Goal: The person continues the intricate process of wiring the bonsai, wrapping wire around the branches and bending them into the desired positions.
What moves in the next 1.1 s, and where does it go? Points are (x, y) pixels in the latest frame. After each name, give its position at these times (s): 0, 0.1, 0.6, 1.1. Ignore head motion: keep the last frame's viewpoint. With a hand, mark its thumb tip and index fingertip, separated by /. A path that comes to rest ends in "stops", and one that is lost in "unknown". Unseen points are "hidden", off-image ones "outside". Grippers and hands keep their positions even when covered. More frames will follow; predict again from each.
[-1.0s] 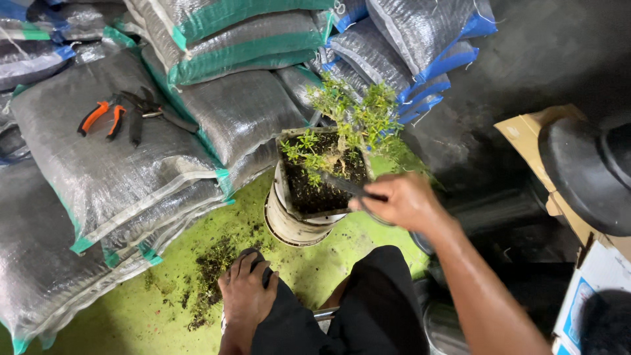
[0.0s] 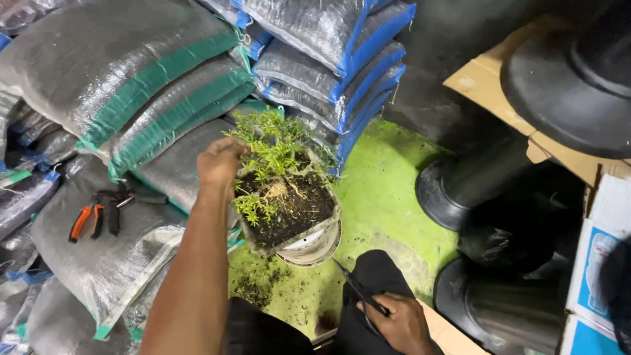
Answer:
left hand: (245, 146)/(240, 141) (235, 144)/(235, 139) (239, 190)/(230, 174) (272, 170)/(266, 158)

